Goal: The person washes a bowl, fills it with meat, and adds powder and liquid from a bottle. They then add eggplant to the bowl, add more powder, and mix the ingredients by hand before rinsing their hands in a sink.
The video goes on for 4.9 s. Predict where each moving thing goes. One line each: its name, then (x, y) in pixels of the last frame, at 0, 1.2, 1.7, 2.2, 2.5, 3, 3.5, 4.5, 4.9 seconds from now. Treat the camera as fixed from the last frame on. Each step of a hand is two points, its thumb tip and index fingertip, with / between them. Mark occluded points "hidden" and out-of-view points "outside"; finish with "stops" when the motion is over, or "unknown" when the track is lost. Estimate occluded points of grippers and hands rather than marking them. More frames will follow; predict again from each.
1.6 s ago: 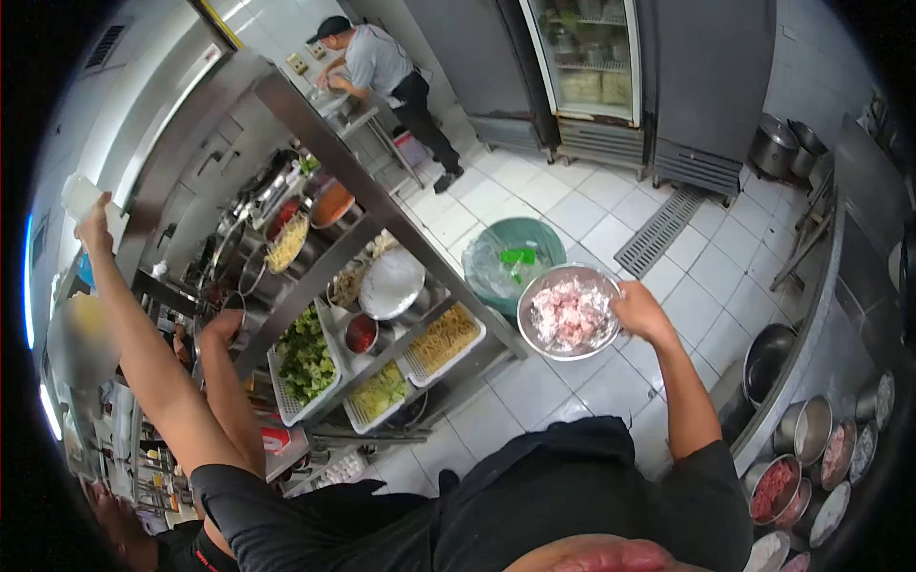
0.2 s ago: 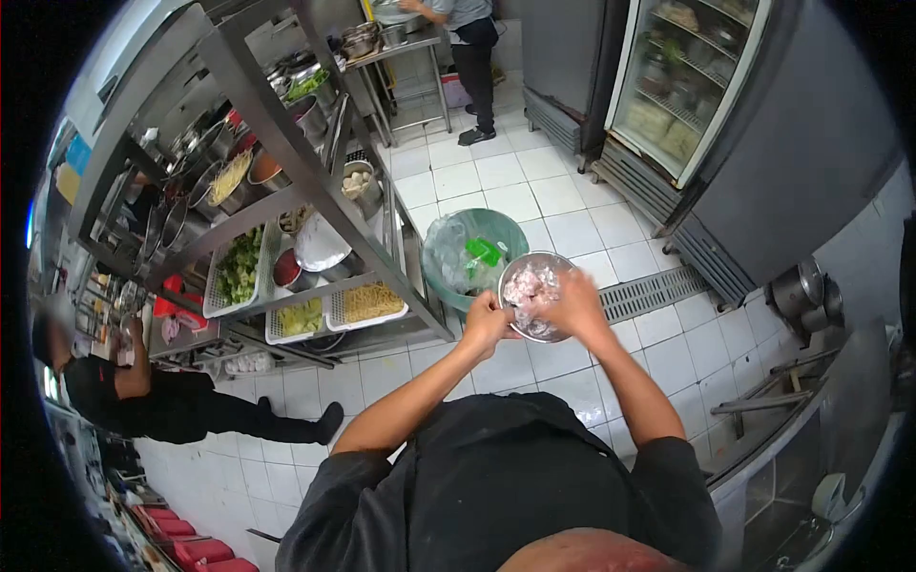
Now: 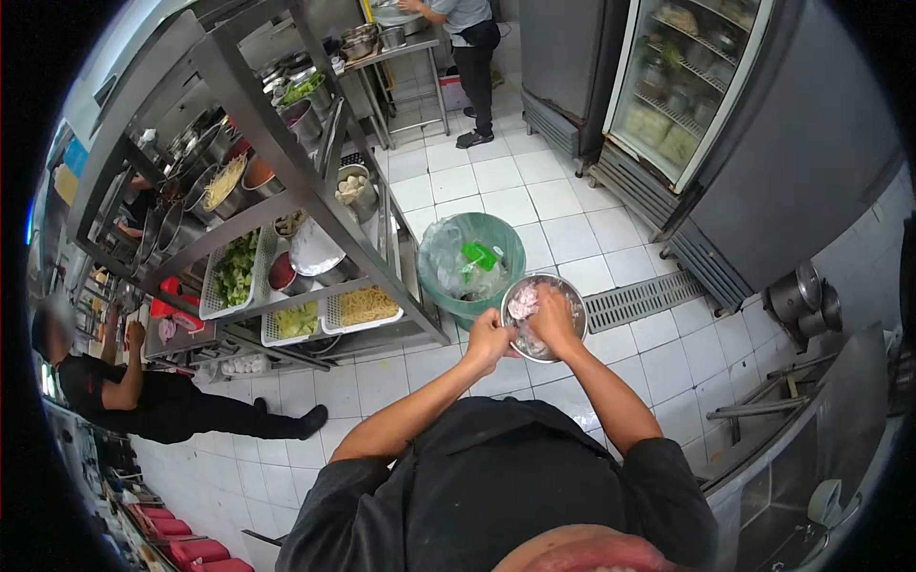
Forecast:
steel bowl of powdered raw meat: (542, 317) (540, 313) (555, 324) (588, 294) (583, 288) (558, 259) (538, 190) (474, 263) (395, 338)
left hand: (516, 332)/(505, 326) (514, 333)/(505, 325) (529, 341)/(523, 329) (559, 308)/(557, 299) (554, 302)/(552, 291) (537, 274)/(529, 266) (523, 211)/(515, 207) (470, 289)/(460, 290) (398, 369)/(389, 371)
right hand: (535, 312)/(541, 298) (540, 323)/(539, 305) (538, 334)/(540, 311) (589, 298)/(593, 280) (568, 291)/(571, 264) (569, 274)/(565, 256) (531, 202)/(524, 186) (476, 273)/(464, 270) (400, 337)/(388, 336)

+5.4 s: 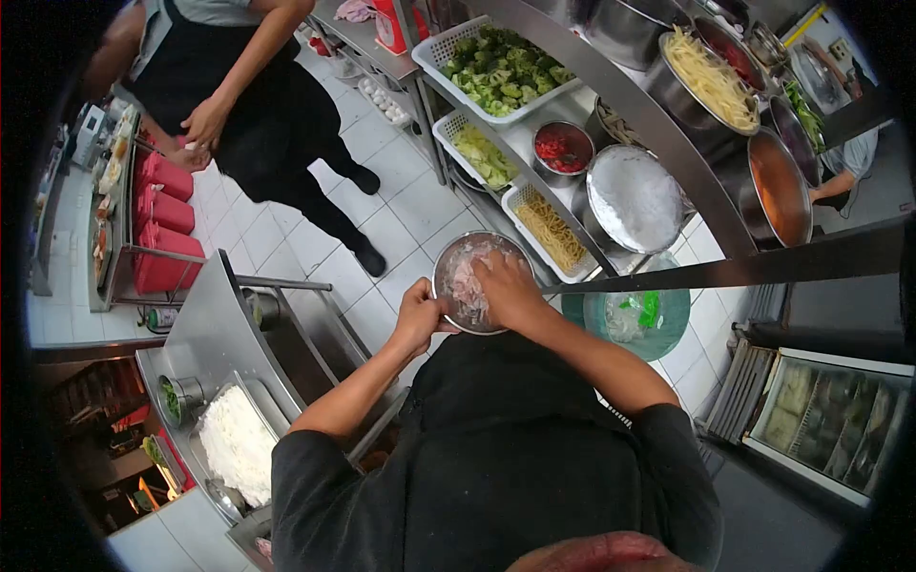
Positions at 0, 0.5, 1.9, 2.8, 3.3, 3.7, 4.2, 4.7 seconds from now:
steel bowl of powdered raw meat: (482, 283) (488, 262) (388, 127) (278, 94) (252, 80) (221, 96) (212, 63) (213, 47)
left hand: (449, 303)/(438, 298) (455, 274)/(451, 267) (372, 150)/(366, 149) (266, 111)/(263, 111) (237, 92)/(232, 95) (209, 107)/(206, 108) (199, 74)/(200, 73) (201, 57)/(201, 56)
right hand: (491, 294)/(482, 269) (503, 273)/(492, 241) (404, 133)/(401, 128) (268, 100)/(267, 93) (253, 85)/(246, 86) (221, 100)/(216, 100) (206, 70)/(207, 63) (210, 49)/(208, 47)

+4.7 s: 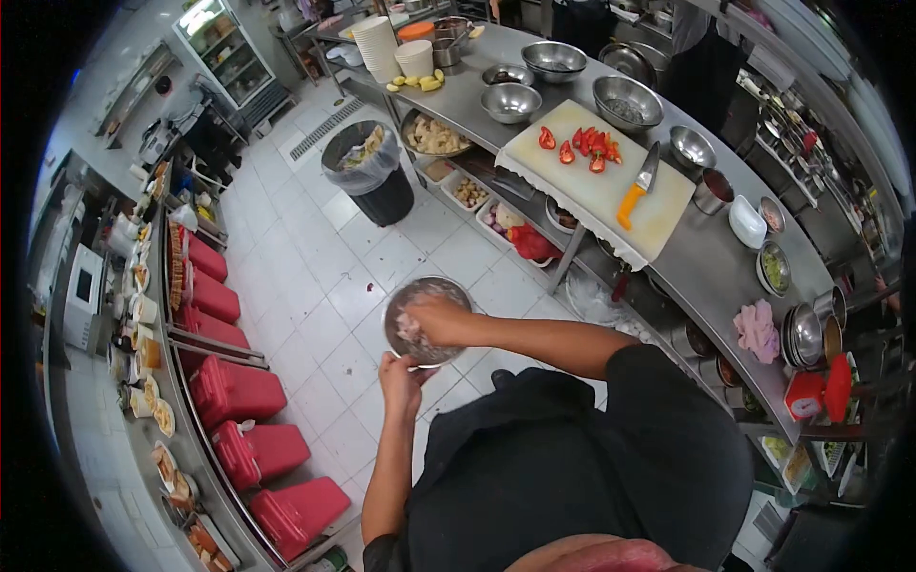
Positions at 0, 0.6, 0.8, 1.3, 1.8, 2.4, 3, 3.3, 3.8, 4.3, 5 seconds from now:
steel bowl of powdered raw meat: (428, 320) (401, 232) (421, 196) (459, 124) (506, 41) (497, 42) stops
left hand: (414, 360)/(408, 353) (360, 242)/(358, 237) (377, 194)/(379, 187) (422, 105)/(425, 101) (487, 34)/(493, 34) (491, 36)/(497, 40) (569, 220)/(574, 225) (616, 279)/(620, 285) (709, 410)/(707, 416) (608, 358)/(612, 349) (437, 255)/(436, 253)
right hand: (426, 330)/(409, 314) (365, 208)/(364, 204) (381, 156)/(378, 146) (442, 64)/(441, 59) (568, 105)/(574, 105) (525, 293)/(530, 300) (561, 484)/(566, 482) (616, 504)/(620, 503) (527, 567)/(527, 568) (648, 533)/(647, 532) (609, 358)/(609, 357)

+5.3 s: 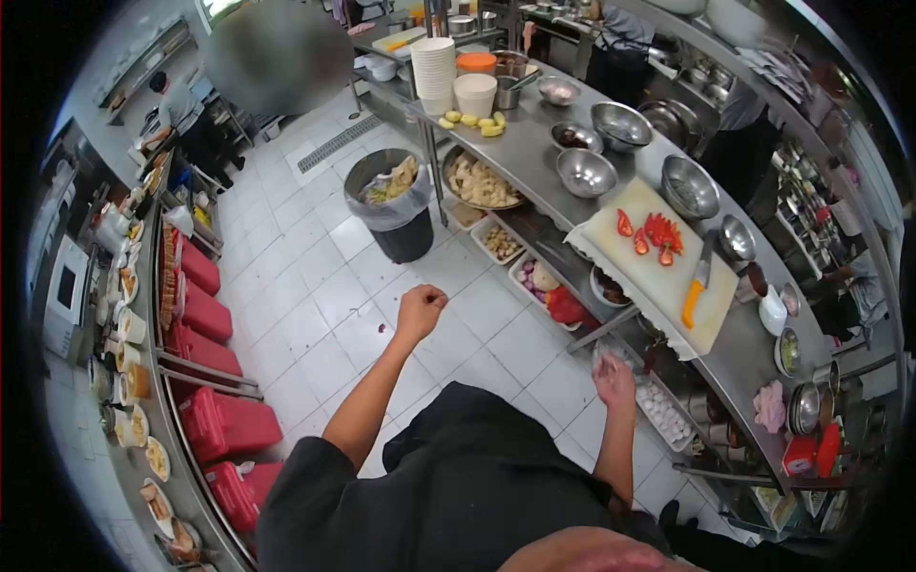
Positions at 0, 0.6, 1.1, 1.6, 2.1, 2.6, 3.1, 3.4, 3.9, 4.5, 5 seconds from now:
left hand: (442, 301)/(440, 300) (404, 362)/(406, 364) (560, 379)/(558, 378) (674, 384)/(671, 382) (720, 285)/(717, 283) (729, 346)/(729, 342) (733, 377)/(733, 374) (745, 466)/(744, 464) outside outside outside
right hand: (609, 358)/(610, 357) (611, 370)/(611, 369) (645, 512)/(645, 513) (661, 515)/(661, 515) (693, 459)/(692, 458) (695, 455)/(694, 453) (694, 487)/(696, 486) (659, 553)/(660, 552) outside outside unknown

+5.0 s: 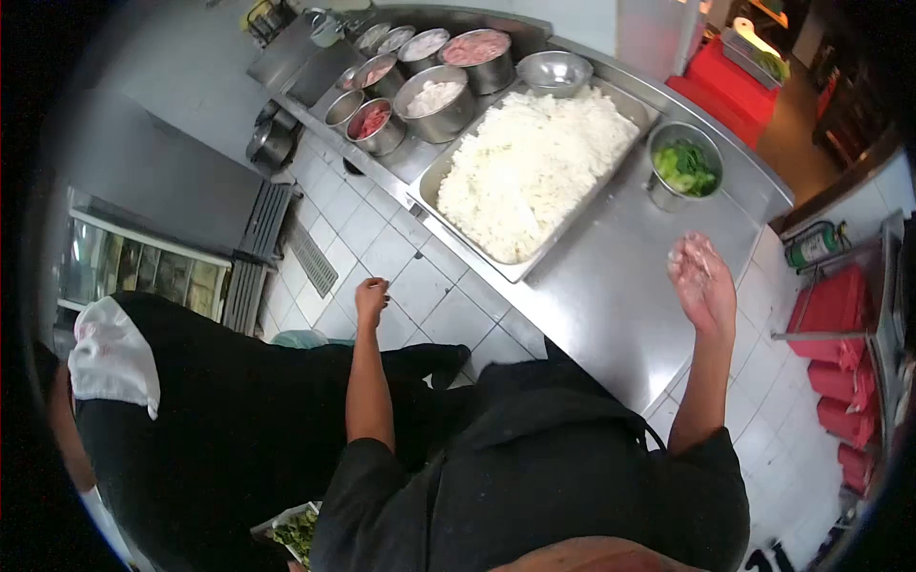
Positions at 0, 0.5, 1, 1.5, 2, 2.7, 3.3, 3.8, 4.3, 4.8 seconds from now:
left hand: (387, 284)/(386, 283) (366, 285)/(370, 288) (319, 243)/(320, 246) (287, 290)/(288, 292) (244, 216)/(246, 219) (287, 71)/(293, 74) (345, 69)/(347, 69) (335, 71)/(342, 69) (322, 60)/(328, 64) (339, 65)/(340, 67)
right hand: (693, 249)/(689, 239) (503, 102)/(506, 98) (334, 78)/(339, 77) (278, 84)/(281, 83) (322, 52)/(321, 53) (333, 62)/(334, 61) (318, 64)/(327, 61) (321, 77)/(327, 70) (331, 59)/(335, 59) (316, 62)/(324, 59)

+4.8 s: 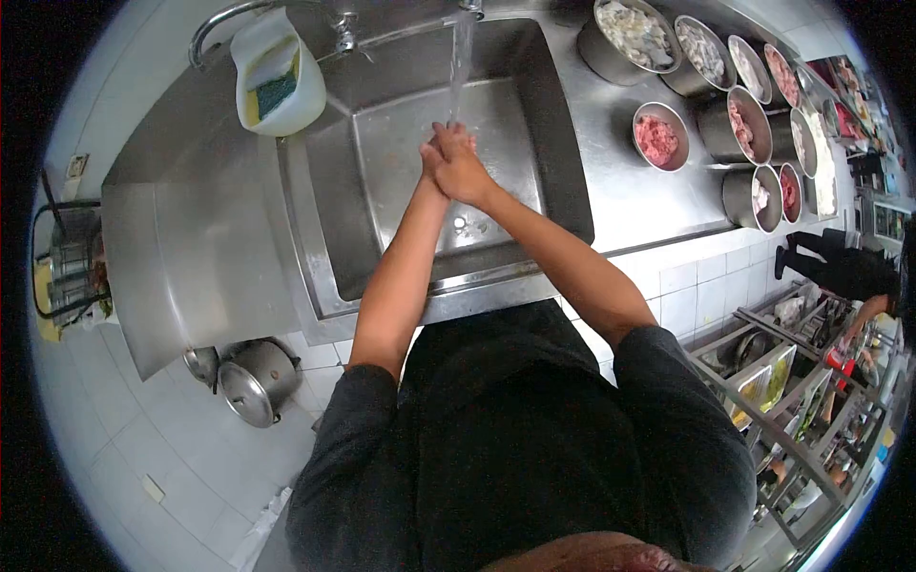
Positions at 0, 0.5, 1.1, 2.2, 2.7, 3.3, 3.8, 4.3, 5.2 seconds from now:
chrome faucet handle: (471, 10) (471, 10) (471, 10) outside (490, 3) (490, 3) hidden hidden hidden
left hand: (435, 127)/(454, 127) (445, 126)/(479, 126) (437, 116)/(462, 109) (449, 227)/(438, 222) (537, 243)/(538, 226) (763, 305)/(769, 312) (815, 297)/(813, 297) (842, 325)/(839, 322) (874, 269)/(871, 269)
right hand: (430, 151)/(436, 128) (436, 107)/(430, 107) (437, 123)/(440, 120) (471, 1)/(479, 6) (726, 226)/(717, 210) (818, 464)/(820, 460) (751, 369)/(747, 370) (707, 379)/(704, 384) (787, 334)/(785, 337)

